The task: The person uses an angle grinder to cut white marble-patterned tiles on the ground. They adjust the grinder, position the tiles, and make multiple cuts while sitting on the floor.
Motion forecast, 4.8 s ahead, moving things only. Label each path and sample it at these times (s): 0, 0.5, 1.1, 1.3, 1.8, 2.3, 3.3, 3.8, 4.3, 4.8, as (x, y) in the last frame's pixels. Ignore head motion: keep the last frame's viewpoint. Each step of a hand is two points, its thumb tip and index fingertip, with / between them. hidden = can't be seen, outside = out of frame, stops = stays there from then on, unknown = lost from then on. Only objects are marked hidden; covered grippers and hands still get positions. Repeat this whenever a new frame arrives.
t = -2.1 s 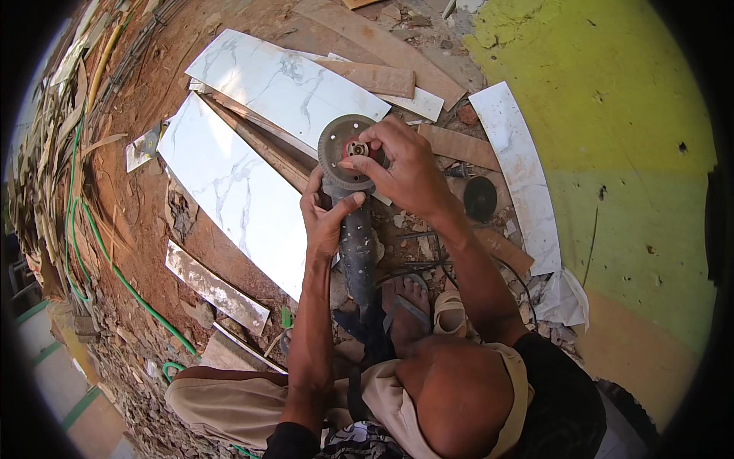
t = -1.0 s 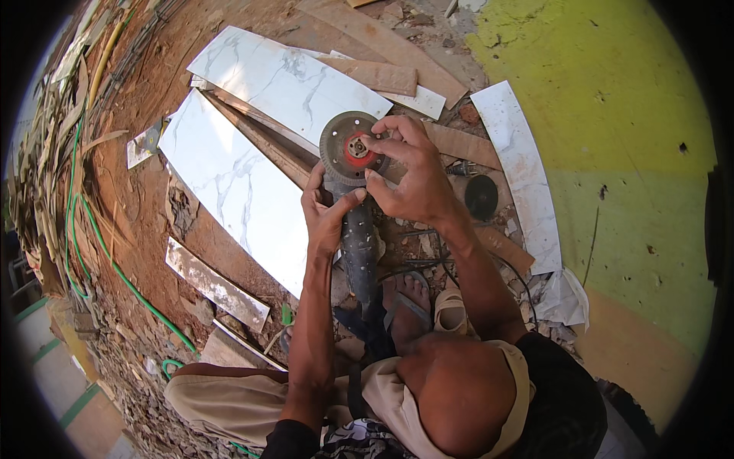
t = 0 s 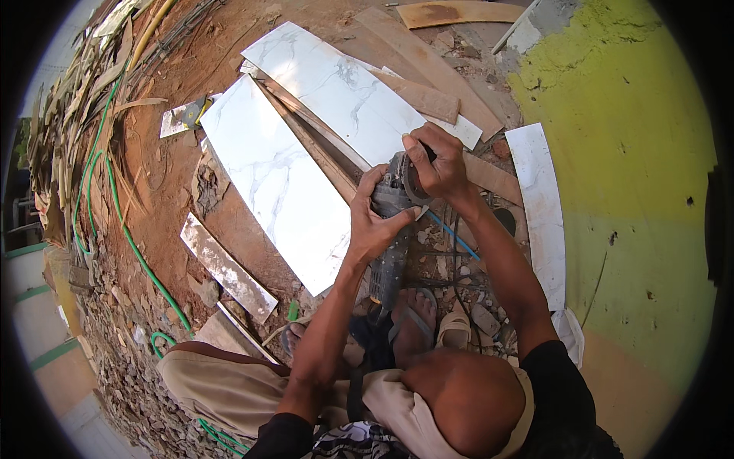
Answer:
angle grinder: (393, 224) (408, 220) (416, 214) (430, 208) (440, 188) (436, 191) (426, 199) (408, 179) (394, 204) (286, 202)
left hand: (415, 211)/(396, 169) (433, 241)/(410, 171) (449, 238)/(409, 154) (455, 271)/(424, 180) (439, 284)/(422, 208) (433, 268)/(412, 206) (432, 265)/(402, 208) (424, 261)/(410, 203) (425, 235)/(371, 154) (313, 208)/(278, 183)
right hand: (406, 142)/(411, 144) (444, 151)/(447, 160) (472, 121)/(468, 141) (504, 98)/(501, 127) (510, 83)/(502, 115) (508, 101)/(500, 124) (485, 117)/(481, 137) (452, 81)/(451, 110) (438, 101)/(430, 128) (360, 163)/(386, 105)

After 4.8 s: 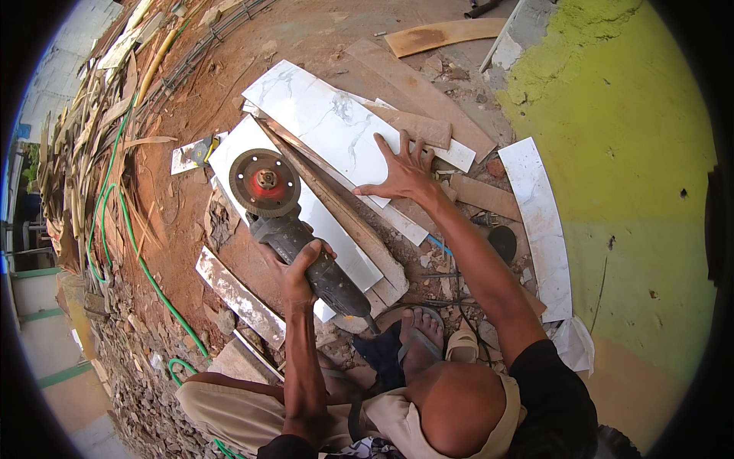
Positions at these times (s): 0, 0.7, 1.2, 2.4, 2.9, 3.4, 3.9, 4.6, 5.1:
angle grinder: (291, 239) (258, 255) (271, 243) (478, 206) (484, 206) (484, 210) (470, 213) (469, 223) (469, 223)
white marble-patterned tile: (327, 124) (335, 124) (369, 122) stops
black and orange cutting disc: (501, 243) (501, 243) (501, 243) (501, 243) (501, 243) (501, 243) (501, 243) (498, 245) (536, 177)
black power cord with plug: hidden hidden hidden (454, 262) (458, 250) (423, 209) (352, 192) (294, 171) (314, 172)
left hand: (316, 243)/(283, 221) (280, 250)/(249, 233) (289, 246)/(264, 225) (446, 290)/(447, 266) (460, 284)/(459, 272) (419, 283)/(419, 273) (333, 255)/(325, 235) (246, 240)/(252, 220) (267, 249)/(270, 239)
right hand: (360, 196)/(382, 137) (370, 185)/(387, 131) (380, 197)/(406, 146) (468, 239)/(480, 234) (478, 242)/(486, 233) (473, 249)/(482, 241) (452, 244)/(473, 244) (491, 268)/(504, 253) (552, 200)/(543, 189)

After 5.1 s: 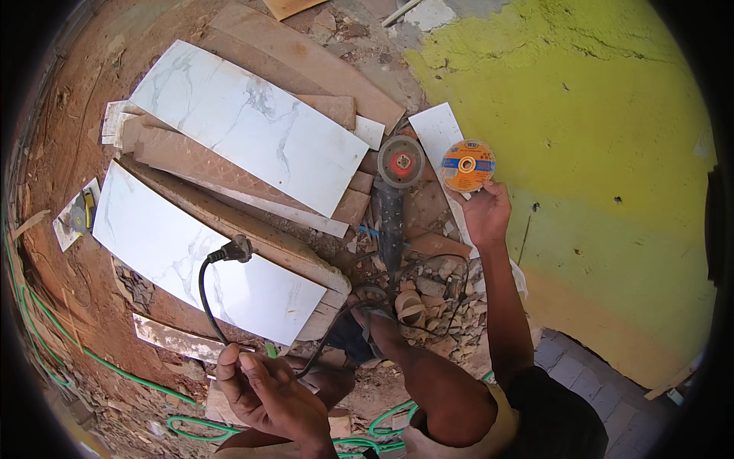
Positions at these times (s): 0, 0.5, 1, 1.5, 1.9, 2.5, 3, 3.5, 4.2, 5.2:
black and orange cutting disc: (468, 165) (371, 70) (364, 77) stops
black power cord with plug: (233, 250) (295, 356) outside outside hidden hidden hidden hidden hidden hidden
left hand: (241, 363)/(230, 344) (324, 412)/(304, 402) outside unknown
right hand: (480, 178)/(466, 160) (393, 95)/(390, 91) (403, 425)/(394, 414) outside unknown

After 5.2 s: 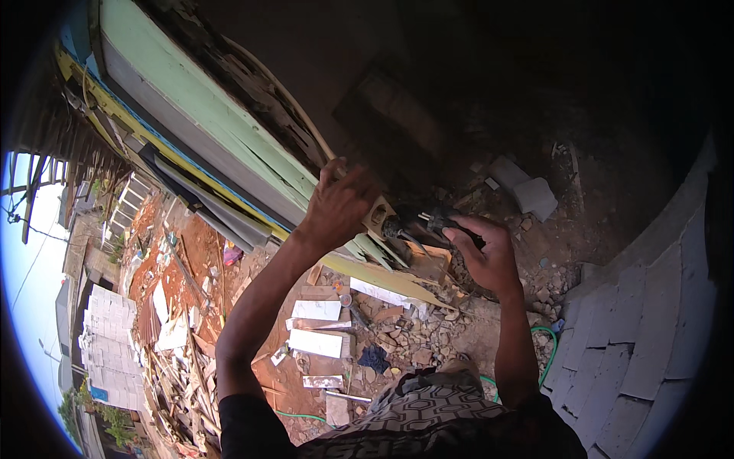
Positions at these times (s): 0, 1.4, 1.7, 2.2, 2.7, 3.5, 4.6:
black power cord with plug: (440, 224) (399, 209) (397, 216) hidden hidden (426, 233) hidden
yellowish power socket box: (376, 215) (376, 229) (377, 236) (376, 227) (376, 218) (376, 218) hidden
left hand: (366, 224)/(374, 192) (366, 209)/(368, 195) (369, 216)/(369, 204) (389, 212)/(392, 199) (384, 389)/(376, 384) (368, 412)/(365, 406) (327, 393)/(336, 397)
right hand: (450, 233)/(451, 221) (412, 219)/(393, 208) (410, 215)/(394, 208) (430, 204)/(425, 191) (426, 189)/(427, 176) (403, 329)/(401, 320) (351, 366)/(359, 365)

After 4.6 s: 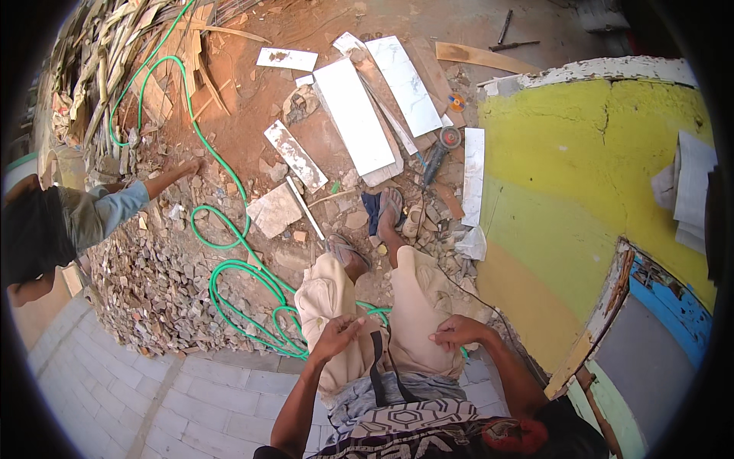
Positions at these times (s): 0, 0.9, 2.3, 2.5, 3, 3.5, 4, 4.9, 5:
angle grinder: (439, 154) (439, 154) (439, 154) (439, 154) (443, 149) (446, 153) (408, 118) (375, 111) (372, 109)
white marble-patterned tile: (353, 116) (353, 116) (368, 120) stops
left hand: (360, 320)/(362, 326) (360, 156)/(347, 152) (380, 164)/(365, 156) (373, 165)/(364, 159) (361, 162)/(356, 158) (361, 165)/(356, 160) (405, 171)/(404, 166) (374, 151)/(373, 155) (373, 148)/(374, 152)
right hand: (434, 333)/(440, 339) (376, 136)/(385, 129) (398, 132)/(401, 131) (417, 143)/(419, 142) (430, 161)/(444, 164) (436, 167)/(442, 166) (398, 142)/(399, 132) (366, 128)/(368, 125) (364, 125)/(366, 123)

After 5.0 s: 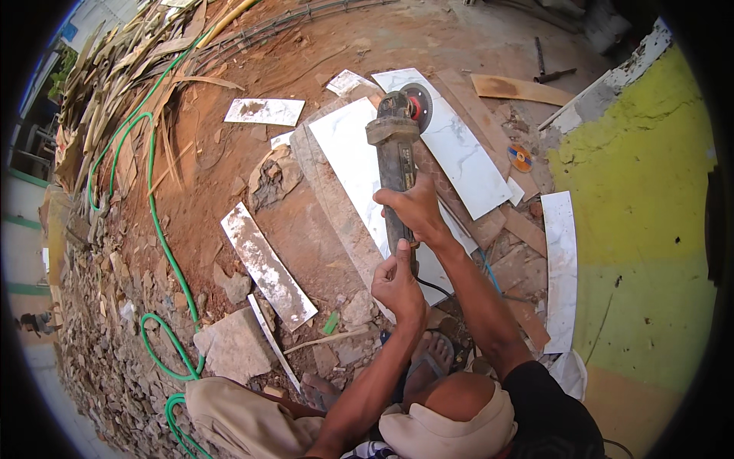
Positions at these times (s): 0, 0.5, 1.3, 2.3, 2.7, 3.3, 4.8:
angle grinder: (396, 157) (353, 127) (340, 118) stops
left hand: (401, 244)/(405, 253) (410, 254)/(360, 221) (412, 277)/(369, 229) (377, 223)/(352, 203) (378, 223)/(352, 203) unknown
right hand: (382, 195)/(387, 190) (348, 169)/(367, 156) (337, 155)/(342, 148) (340, 152)/(342, 152) (339, 152)/(341, 151) (341, 153)/(341, 154) (339, 151)/(341, 146)

